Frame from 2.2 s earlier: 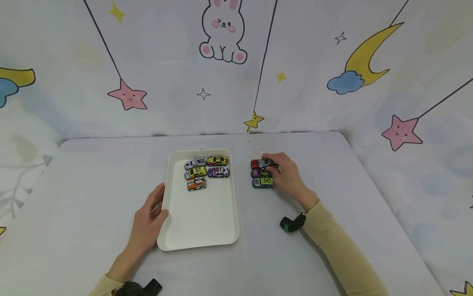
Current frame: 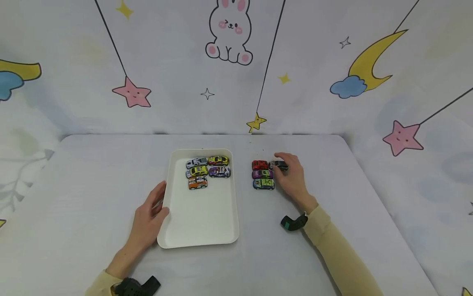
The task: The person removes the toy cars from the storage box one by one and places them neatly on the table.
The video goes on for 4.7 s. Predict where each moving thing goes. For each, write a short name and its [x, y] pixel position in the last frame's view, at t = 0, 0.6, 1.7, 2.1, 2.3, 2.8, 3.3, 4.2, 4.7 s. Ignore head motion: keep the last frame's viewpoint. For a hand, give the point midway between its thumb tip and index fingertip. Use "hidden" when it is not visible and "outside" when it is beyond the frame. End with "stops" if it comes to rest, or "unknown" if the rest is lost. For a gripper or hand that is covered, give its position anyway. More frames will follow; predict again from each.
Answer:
purple and white toy car: [220, 171] [220, 171] [216, 171] [216, 172] [216, 173] [217, 172] [217, 171] [239, 174] [257, 172]
right hand: [275, 161] [230, 174] [218, 171] [217, 172] [217, 173] [215, 173] [216, 171] [241, 175] [259, 173]

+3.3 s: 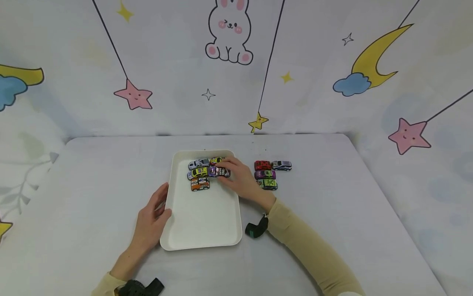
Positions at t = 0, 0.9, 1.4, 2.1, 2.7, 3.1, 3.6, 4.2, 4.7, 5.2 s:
purple and white toy car: [219, 172] [241, 174] [259, 172] [279, 170] [286, 172] stops
right hand: [218, 172] [243, 176] [261, 174] [281, 172] [288, 172] stops

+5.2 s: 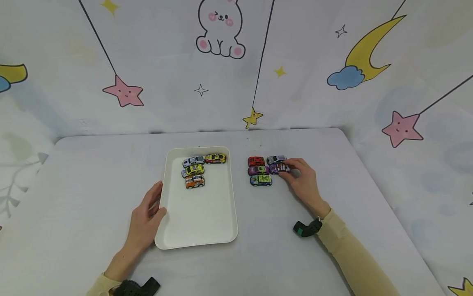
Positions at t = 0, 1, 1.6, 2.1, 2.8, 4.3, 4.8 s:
yellow and red toy car: [215, 158] [215, 158] [215, 158] [215, 158] [213, 158] [214, 171] [215, 173]
right hand: [283, 168] [285, 166] [272, 165] [236, 165] [215, 162] [217, 175] [215, 176]

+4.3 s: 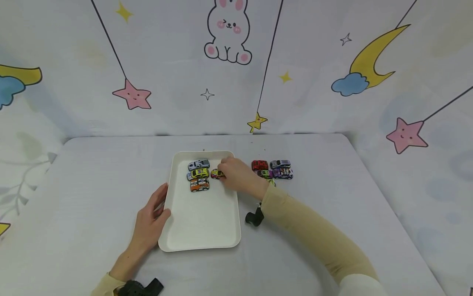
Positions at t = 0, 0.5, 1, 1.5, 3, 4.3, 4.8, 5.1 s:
yellow and red toy car: [219, 173] [219, 175] [224, 178] [231, 178] [280, 181] [285, 182] stops
right hand: [221, 177] [219, 178] [223, 182] [231, 181] [283, 182] [289, 183] stops

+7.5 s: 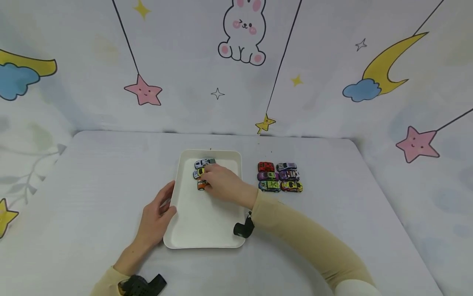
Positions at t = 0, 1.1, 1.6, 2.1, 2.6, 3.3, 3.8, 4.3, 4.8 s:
orange and white toy van: [203, 184] [224, 185] [227, 185] [237, 184] [259, 182] [287, 177] [304, 169] [309, 165] [307, 167]
right hand: [205, 186] [223, 187] [226, 188] [235, 187] [257, 185] [286, 179] [304, 171] [310, 167] [309, 167]

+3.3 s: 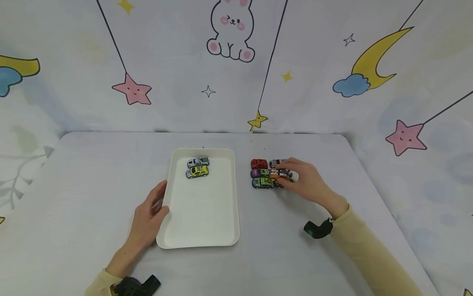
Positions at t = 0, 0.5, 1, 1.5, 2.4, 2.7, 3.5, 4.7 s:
orange and white toy van: [279, 173] [296, 165] [301, 161] [299, 163] stops
right hand: [279, 175] [296, 167] [302, 163] [302, 163] [300, 163] [300, 162] [248, 162] [205, 173]

